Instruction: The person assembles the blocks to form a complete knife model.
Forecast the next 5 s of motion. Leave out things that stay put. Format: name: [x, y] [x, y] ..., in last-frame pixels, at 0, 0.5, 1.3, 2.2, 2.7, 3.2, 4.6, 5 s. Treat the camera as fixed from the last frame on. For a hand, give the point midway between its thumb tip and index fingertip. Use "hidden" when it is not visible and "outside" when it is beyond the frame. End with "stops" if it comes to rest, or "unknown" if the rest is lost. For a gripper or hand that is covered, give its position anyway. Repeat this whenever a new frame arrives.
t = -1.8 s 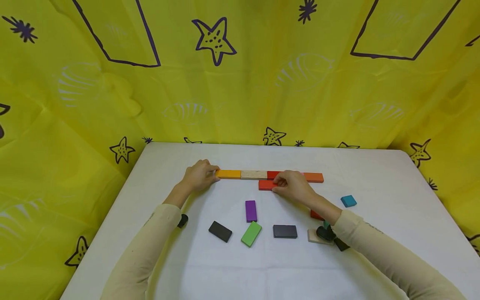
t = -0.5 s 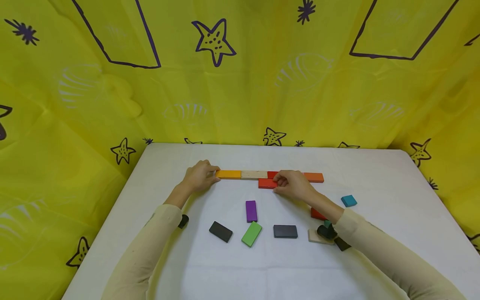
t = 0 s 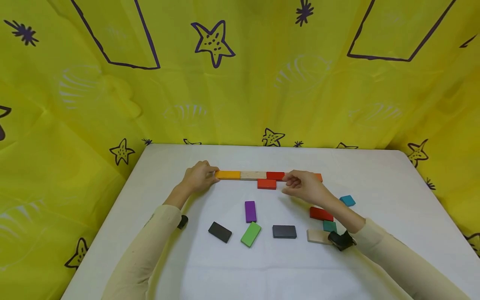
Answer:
red block: [321, 214] [321, 214] [321, 214] [321, 213] [321, 213] [320, 213] [300, 198] [295, 195]
right hand: [288, 187] [297, 193] [314, 200] [330, 211] [333, 214] [332, 215] [312, 202] [306, 197]

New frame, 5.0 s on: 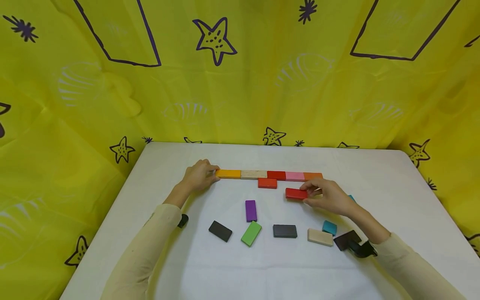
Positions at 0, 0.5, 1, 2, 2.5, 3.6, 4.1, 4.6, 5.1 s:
red block: [296, 194] [293, 191] [289, 188] [286, 185] stops
right hand: [307, 197] [303, 194] [299, 190] [297, 188] [297, 187] [296, 187] [297, 188] [298, 204] [297, 217]

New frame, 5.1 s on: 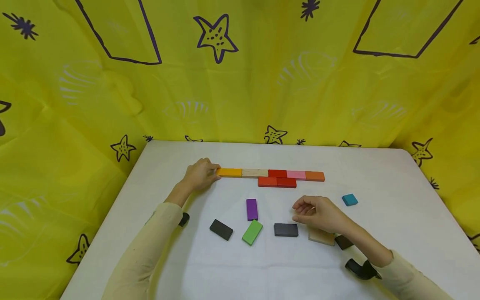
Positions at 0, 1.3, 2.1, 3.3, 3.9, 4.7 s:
dark gray block: [286, 229] [286, 229] [282, 214] [271, 195] [270, 193] [269, 191]
right hand: [298, 216] [296, 232] [293, 217] [280, 197] stops

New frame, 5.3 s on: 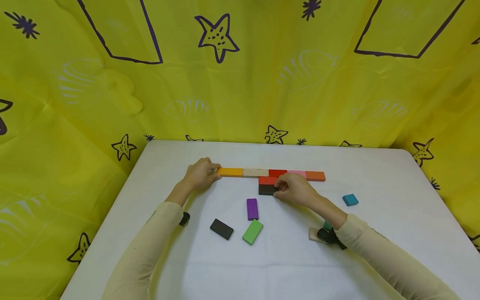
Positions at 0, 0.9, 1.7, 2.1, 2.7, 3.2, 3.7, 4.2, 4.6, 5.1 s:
light green block: [253, 232] [253, 232] [253, 232] [253, 233] [254, 235] [263, 230] [271, 222] [281, 210] [285, 204] [290, 198]
right hand: [279, 193] [265, 216] [260, 229] [261, 232] [265, 234] [274, 230] [283, 224] [292, 212] [296, 207] [300, 201]

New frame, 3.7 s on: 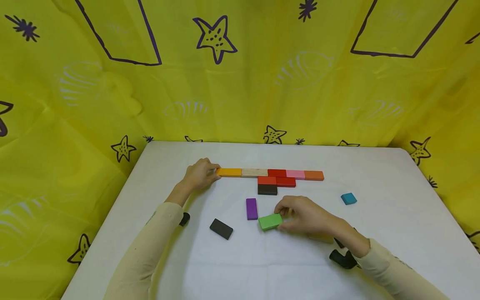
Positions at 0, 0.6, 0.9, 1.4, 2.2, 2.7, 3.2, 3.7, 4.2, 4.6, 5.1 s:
light green block: [270, 222] [280, 209] [284, 203] [288, 198] [288, 192] stops
right hand: [281, 223] [291, 211] [295, 206] [299, 200] [299, 195] [298, 194] [298, 193] [292, 196] [271, 208] [261, 210] [257, 210]

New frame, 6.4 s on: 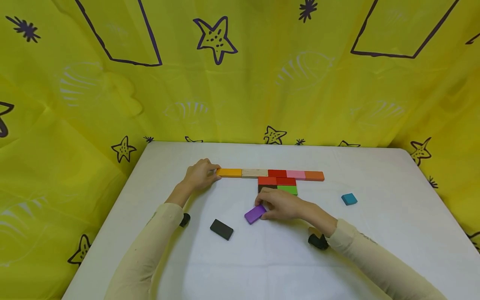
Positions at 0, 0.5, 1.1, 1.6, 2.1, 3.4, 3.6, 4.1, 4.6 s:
purple block: [256, 213] [263, 209] [270, 203] [269, 201] stops
right hand: [262, 213] [271, 211] [277, 207] [276, 205] [277, 205] [277, 202] [270, 206] [246, 222] [234, 232]

